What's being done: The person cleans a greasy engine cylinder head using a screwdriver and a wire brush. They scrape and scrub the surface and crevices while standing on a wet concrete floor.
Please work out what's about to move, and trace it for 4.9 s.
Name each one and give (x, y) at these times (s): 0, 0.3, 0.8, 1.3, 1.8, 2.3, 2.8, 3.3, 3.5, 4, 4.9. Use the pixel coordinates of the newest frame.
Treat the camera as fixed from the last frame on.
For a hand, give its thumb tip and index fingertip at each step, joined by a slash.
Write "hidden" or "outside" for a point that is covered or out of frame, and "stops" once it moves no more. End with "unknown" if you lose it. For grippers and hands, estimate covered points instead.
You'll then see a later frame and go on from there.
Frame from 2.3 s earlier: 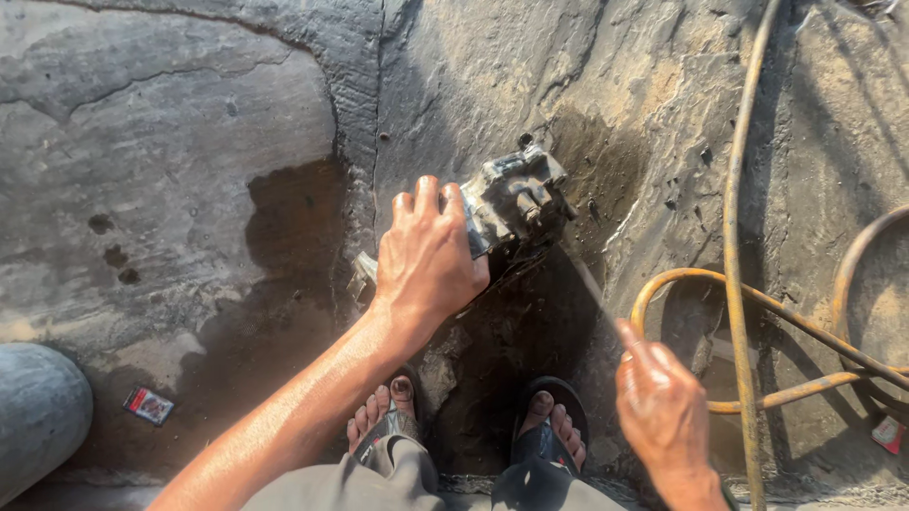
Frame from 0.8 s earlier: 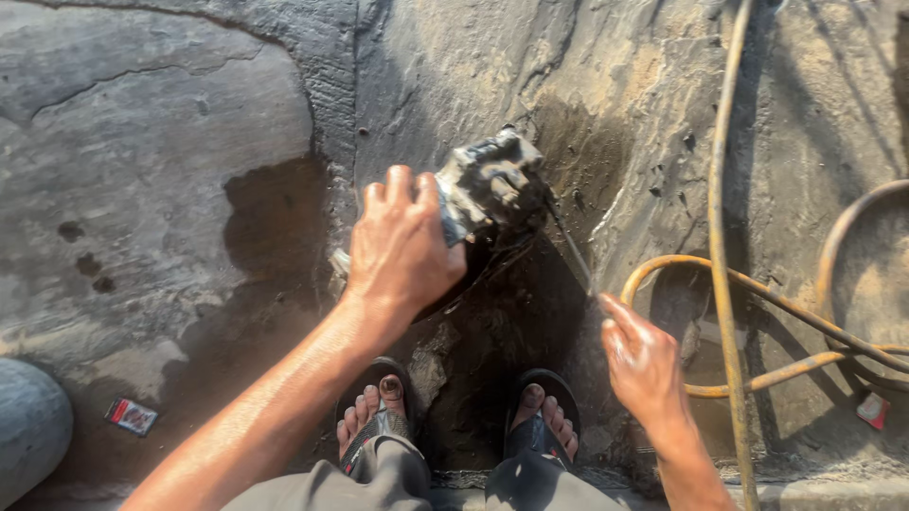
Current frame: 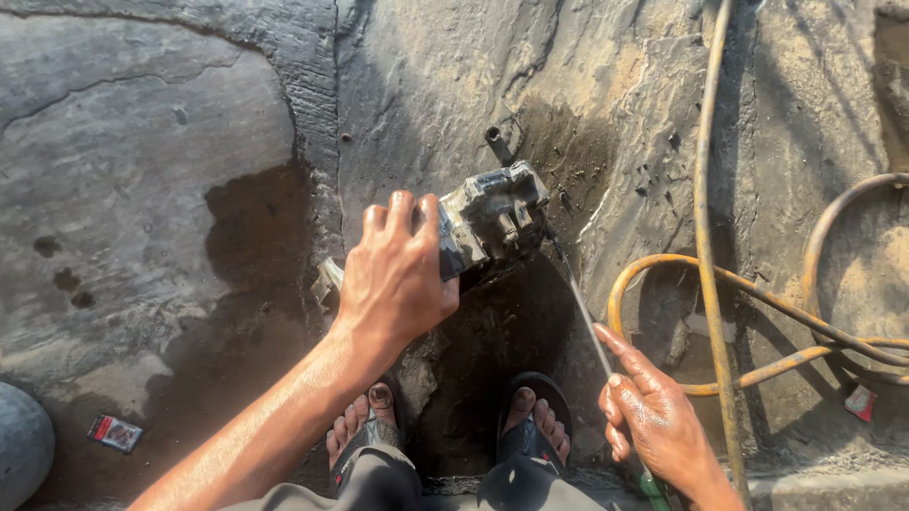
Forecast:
long green-handled screwdriver: (611, 378) (608, 385) (596, 375) (621, 382) (630, 351) (634, 377) (615, 387) (604, 381) (612, 377) (617, 373) (645, 384)
right hand: (608, 380)/(596, 329) (605, 387)/(595, 338) (594, 363)/(580, 319) (619, 373)/(610, 327) (619, 341)/(616, 301) (602, 357)/(589, 311) (597, 371)/(586, 326) (585, 363)/(581, 324) (592, 364)/(586, 324) (598, 361)/(591, 321) (625, 351)/(620, 314)

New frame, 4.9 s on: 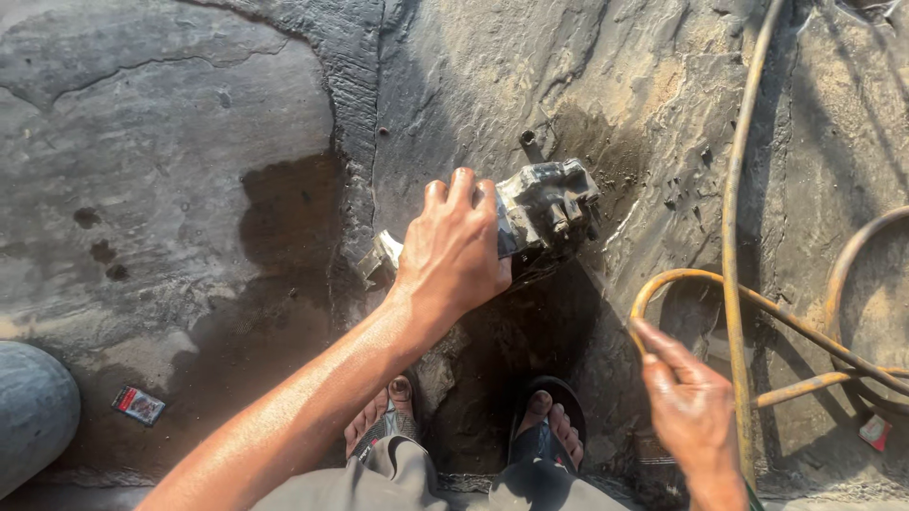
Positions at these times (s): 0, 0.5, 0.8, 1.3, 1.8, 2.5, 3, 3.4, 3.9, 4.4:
long green-handled screwdriver: (668, 390) (659, 372) (657, 363) (642, 383) (623, 400) (635, 387) (767, 311) (723, 398) (678, 468) (619, 432)
left hand: (485, 256)/(474, 181) (489, 257)/(478, 188) (490, 257)/(479, 186) (488, 254)/(475, 183) (491, 252)/(476, 179) (481, 244)/(470, 179) (478, 241)/(471, 182) (482, 219)/(470, 178) (491, 231)/(476, 177) (434, 218)/(442, 171)
right hand: (650, 357)/(646, 321) (633, 357)/(631, 320) (640, 351)/(634, 312) (618, 371)/(614, 332) (602, 373)/(596, 331) (612, 371)/(603, 320) (688, 313)/(627, 257) (702, 347)/(678, 301) (662, 474)/(661, 436) (622, 438)/(617, 416)

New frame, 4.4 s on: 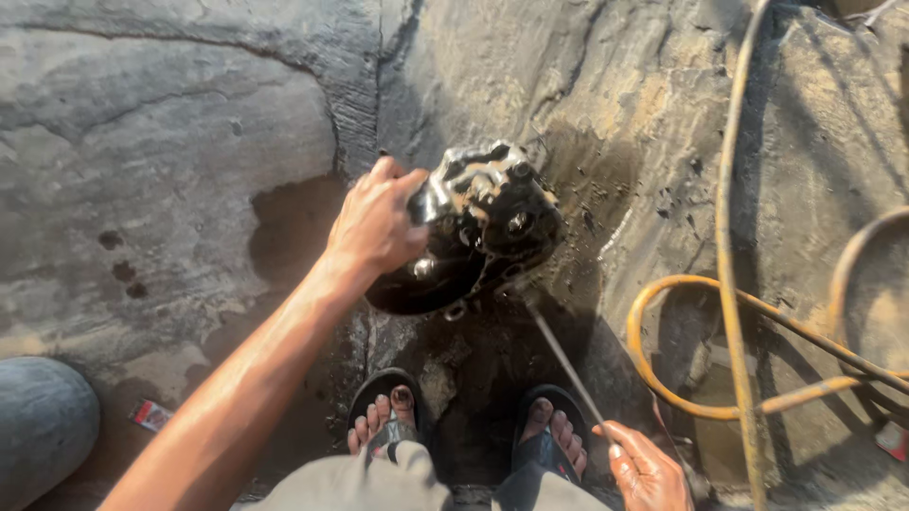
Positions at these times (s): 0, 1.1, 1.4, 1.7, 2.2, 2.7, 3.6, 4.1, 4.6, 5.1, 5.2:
long green-handled screwdriver: (614, 443) (703, 351) (678, 389) (626, 393) (623, 377) (601, 367) (601, 392) (557, 395) (552, 395) (571, 397) (571, 398)
left hand: (418, 222)/(426, 178) (425, 238)/(424, 175) (430, 240)/(432, 177) (427, 239)/(429, 176) (432, 238)/(435, 178) (426, 232)/(427, 175) (431, 232)/(433, 173) (418, 226)/(420, 176) stops
right hand: (616, 449)/(612, 427) (695, 368)/(692, 335) (674, 412)/(665, 354) (626, 422)/(612, 373) (619, 390)/(610, 356) (588, 365)/(581, 336) (593, 389)/(589, 362) (555, 400)/(549, 374) (548, 400)/(542, 374) (564, 404)/(553, 384) (569, 400)/(556, 381)

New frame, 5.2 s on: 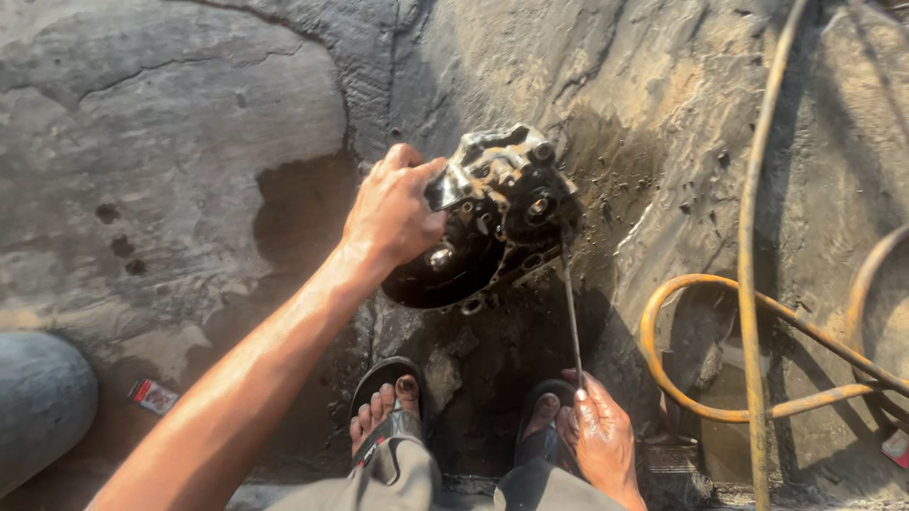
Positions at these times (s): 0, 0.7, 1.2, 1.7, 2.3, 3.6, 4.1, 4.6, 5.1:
greasy metal engine casing: (479, 223) (484, 222) (482, 224) (485, 216) (432, 177) (460, 245) (410, 163) (413, 268) (420, 271)
long green-handled screwdriver: (582, 395) (565, 394) (612, 402) (634, 418) (659, 435) (655, 443) (664, 446) (656, 434) (612, 404)
left hand: (434, 214)/(444, 163) (437, 216)/(439, 162) (443, 221)/(442, 165) (445, 219)/(445, 160) (442, 207)/(473, 171) (458, 343)/(493, 320) (382, 186)/(342, 120) (350, 291)/(317, 262) (364, 289)/(351, 273)
right hand: (580, 397)/(567, 377) (562, 398)/(551, 378) (602, 408)/(594, 383) (630, 426)/(622, 404) (658, 456)/(647, 431) (647, 446)/(639, 424) (659, 441)/(665, 415) (639, 438)/(632, 411) (629, 437)/(610, 405)

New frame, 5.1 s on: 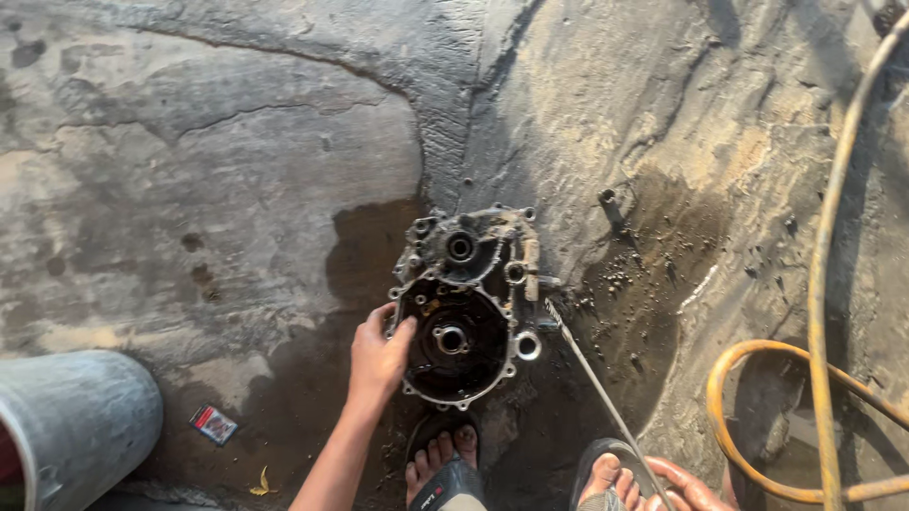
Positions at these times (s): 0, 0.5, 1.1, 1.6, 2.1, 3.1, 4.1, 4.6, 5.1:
greasy metal engine casing: (462, 307) (510, 291) (531, 325) (534, 326) (545, 330) (537, 334) (545, 321) stops
long green-handled screwdriver: (639, 454) (665, 445) (671, 416) (685, 386) (630, 376) (701, 225) (687, 186) (659, 174) (650, 181)
left hand: (409, 321)/(395, 304) (466, 346)/(448, 332) (484, 329)/(461, 309) (543, 302)/(519, 263) (582, 302)/(604, 307) (551, 332)/(474, 284) (561, 333)/(493, 292) stops
right hand: (657, 490)/(636, 456) (717, 460)/(675, 442) (722, 506)/(701, 432) (734, 459)/(706, 406) (698, 445)/(640, 418) (816, 176)/(792, 217) (737, 150)/(737, 180) (717, 126)/(716, 153) (717, 123)/(715, 145)

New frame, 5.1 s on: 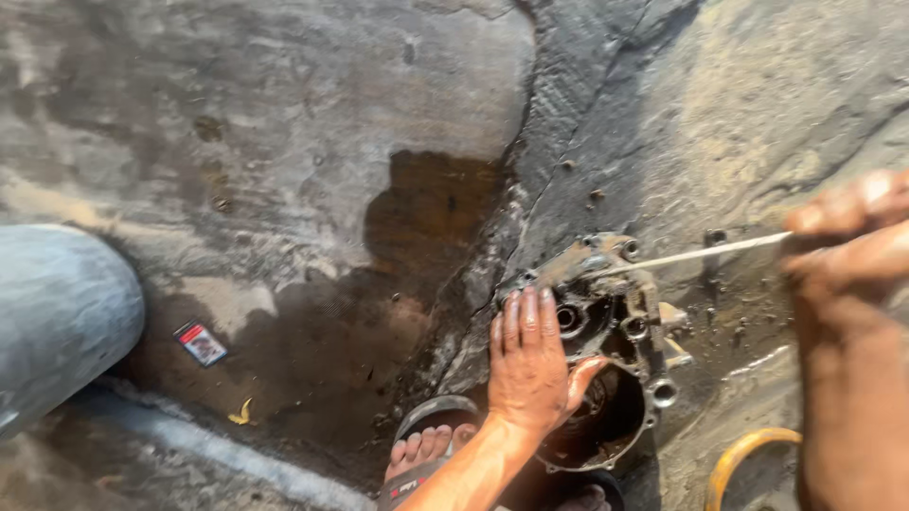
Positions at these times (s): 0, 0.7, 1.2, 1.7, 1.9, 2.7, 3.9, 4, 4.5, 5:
long green-handled screwdriver: (781, 237) (786, 223) (773, 337) (746, 361) (702, 397) (682, 470) (708, 413) (688, 433) (698, 414) (714, 410)
left hand: (615, 368)/(552, 299) (607, 366)/(547, 298) (604, 363)/(543, 297) (607, 366)/(544, 295) (607, 367)/(545, 295) (605, 352)/(543, 283) stops
right hand: outside/(897, 236) (899, 227)/(886, 247) (864, 363)/(852, 378) (846, 395)/(836, 408) (844, 509)/(813, 483) (683, 434)/(665, 399) (682, 378)/(674, 394) (673, 389)/(672, 401) (683, 373)/(685, 387) (686, 366)/(684, 378)

